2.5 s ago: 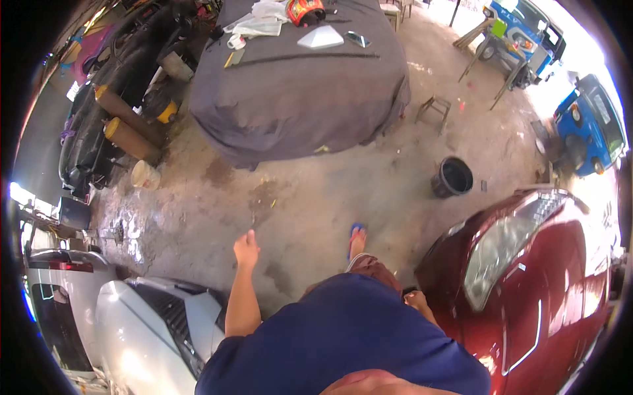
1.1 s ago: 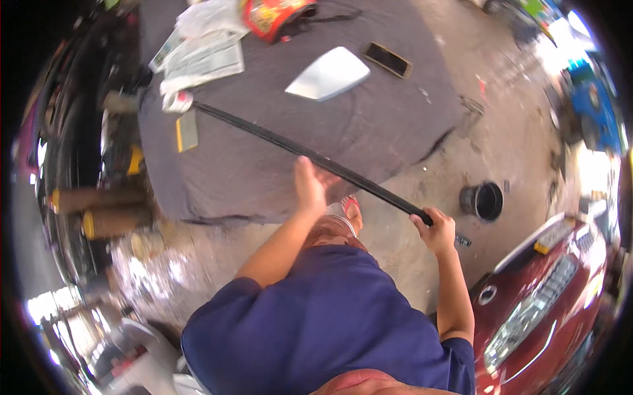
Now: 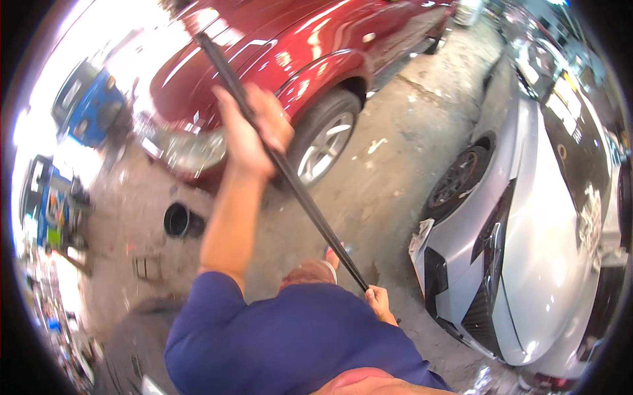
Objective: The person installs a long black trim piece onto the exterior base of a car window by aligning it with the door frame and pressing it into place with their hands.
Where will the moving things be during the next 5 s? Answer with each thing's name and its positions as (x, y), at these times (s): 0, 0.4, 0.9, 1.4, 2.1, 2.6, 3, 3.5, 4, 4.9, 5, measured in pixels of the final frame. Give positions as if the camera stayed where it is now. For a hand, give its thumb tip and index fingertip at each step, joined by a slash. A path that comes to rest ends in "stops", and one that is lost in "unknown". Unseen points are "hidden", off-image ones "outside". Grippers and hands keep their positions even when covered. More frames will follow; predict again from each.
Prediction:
long black trim strip: (295, 183) (407, 103) (341, 66) (235, 299) (147, 364) (132, 341) (147, 268) (300, 112) (397, 71) (467, 53) (467, 52)
left hand: (221, 98)/(254, 119) (415, 63)/(427, 83) (372, 46)/(377, 57) (193, 353)/(196, 315) (145, 354)/(144, 352) (106, 380)/(107, 380) (67, 288)/(74, 269) (253, 36)/(248, 25) (393, 5)/(402, 13) (476, 19)/(478, 17) (476, 19)/(478, 16)
right hand: (366, 290)/(370, 297) (420, 222)/(415, 237) (408, 167)/(411, 174) (343, 202)/(345, 194) (197, 285)/(197, 279) (221, 254)/(221, 247) (304, 234)/(307, 230) (386, 210)/(389, 211) (412, 169)/(415, 173) (461, 112)/(465, 115) (462, 110)/(466, 113)

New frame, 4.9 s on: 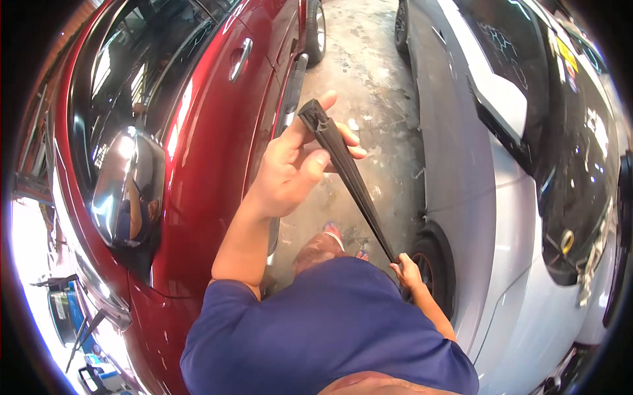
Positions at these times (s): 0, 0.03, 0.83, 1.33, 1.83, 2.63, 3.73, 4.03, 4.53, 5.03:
long black trim strip: (358, 190) (357, 182) (342, 35) (332, 8) (318, 4) (313, 5) (322, 14) (324, 14) (336, 7) (332, 6)
left hand: (326, 154)/(330, 102) (328, 138)/(329, 88) (341, 26)/(341, 12) outside outside/(320, 1) outside/(319, 4) outside/(320, 7) outside/(324, 8) outside/(340, 1) outside
right hand: (391, 267)/(399, 265) (391, 261)/(400, 259) (349, 60)/(356, 49) (328, 16)/(335, 9) (317, 9)/(316, 8) (313, 13)/(318, 9) (318, 19)/(324, 13) (320, 19)/(327, 14) (335, 10)/(342, 6) (330, 22)/(342, 22)

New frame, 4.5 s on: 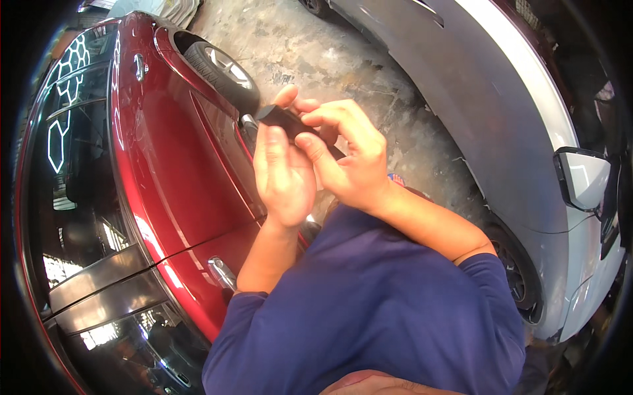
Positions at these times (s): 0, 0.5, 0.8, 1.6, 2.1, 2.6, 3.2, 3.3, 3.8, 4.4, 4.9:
long black trim strip: (302, 130) (279, 122) (291, 105) outside outside outside outside outside outside outside outside
silver rear car door: outside outside outside outside outside outside outside outside outside outside (297, 9)
left hand: (266, 130)/(286, 94) (237, 106)/(259, 81) (262, 81)/(287, 66) (236, 18)/(236, 20) outside outside outside outside outside outside outside
right hand: (305, 139)/(312, 119) (303, 150)/(318, 125) (307, 144)/(311, 137) (243, 5)/(244, 2) outside outside outside outside outside outside outside

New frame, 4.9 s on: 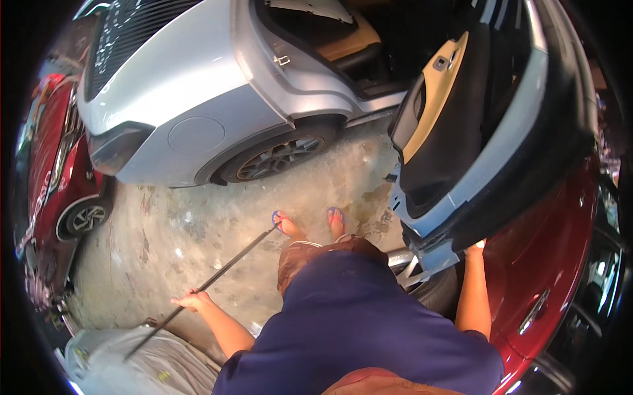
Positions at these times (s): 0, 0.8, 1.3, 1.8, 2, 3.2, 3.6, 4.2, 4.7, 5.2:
long black trim strip: (206, 285) (192, 275) (203, 268) (200, 268) (199, 267) (218, 283) (213, 292) (192, 268) (176, 251) (143, 236)
silver rear car door: (475, 148) (478, 109) (478, 109) (478, 109) (478, 109) (478, 109) (478, 109) (478, 109) (481, 102) (422, 51)
white sheet panel with cutouts: (312, 8) (312, 8) outside hidden hidden outside outside hidden hidden hidden
left hand: (170, 301)/(184, 296) (173, 272)/(184, 273) (188, 260)/(201, 264) (193, 257)/(206, 262) (193, 253)/(205, 259) (217, 267)/(226, 270) (217, 276)/(225, 278) (196, 255)/(204, 257) (184, 244)/(195, 255) (150, 240)/(159, 240)
right hand: (469, 217)/(469, 222) (333, 104)/(338, 103) (267, 22)/(263, 7) outside outside (285, 7)/outside (308, 24)/(318, 18) (404, 260)/(419, 259) (414, 245)/(418, 237) (327, 195)/(335, 167)

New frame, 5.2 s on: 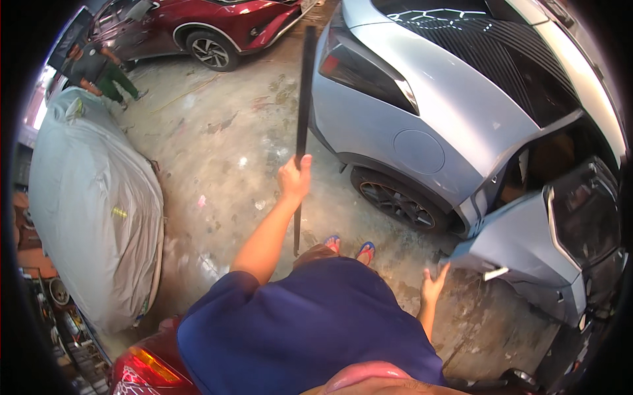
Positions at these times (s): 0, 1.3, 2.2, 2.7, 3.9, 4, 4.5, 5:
long black trim strip: (302, 143) (469, 263) (527, 342) (543, 320) (548, 303) (547, 302) (542, 297) (539, 292)
silver rear car door: (539, 247) (528, 220) stops
silver front car door: hidden (561, 293) (561, 293) (561, 293) (560, 311) (555, 320) (547, 327) (547, 331)
left hand: (310, 157)/(304, 161) (431, 275)/(433, 270) (509, 355)/(514, 348) (545, 323)/(539, 320) (552, 308)/(543, 302) (551, 306)/(542, 300) (547, 295)/(539, 293) (544, 291)/(534, 291)
right hand: (426, 270)/(448, 262) (493, 280)/(523, 262) (528, 348)/(531, 353) (548, 325)/(549, 325) (538, 339)/(536, 344) (539, 342)/(536, 347) (537, 344)/(535, 346) (550, 319)/(542, 325)

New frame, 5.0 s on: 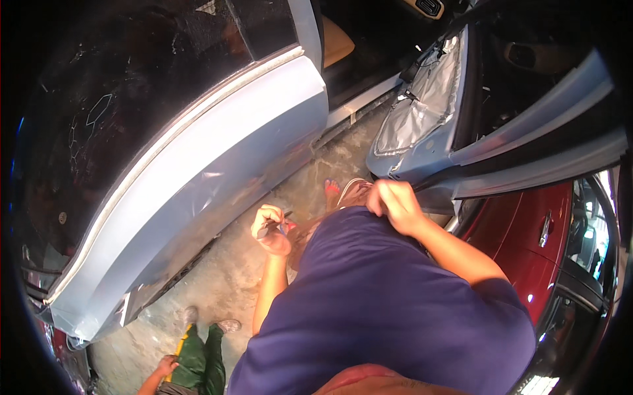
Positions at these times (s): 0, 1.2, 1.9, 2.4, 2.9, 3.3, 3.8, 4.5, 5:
long black trim strip: (271, 227) (280, 218) hidden hidden hidden (277, 233) (277, 250) (407, 286) (468, 258)
dark-handled screwdriver: hidden hidden hidden (266, 44) (280, 69) (354, 82) (351, 157) (432, 254) (474, 287)
left hand: (259, 236)/(278, 219) (291, 182)/(285, 196) (285, 171)/(282, 184) (284, 180)/(282, 194) (284, 191)/(279, 204) (286, 221)/(280, 230) (294, 250)/(286, 254) (412, 302)/(416, 265) (480, 258)/(468, 245)
right hand: (385, 184)/(382, 206) (277, 63)/(279, 57) (259, 49)/(258, 47) (254, 56)/(254, 48) (281, 71)/(277, 64) (350, 69)/(348, 74) (343, 146)/(349, 157) (426, 254)/(424, 252) (470, 307)/(472, 273)

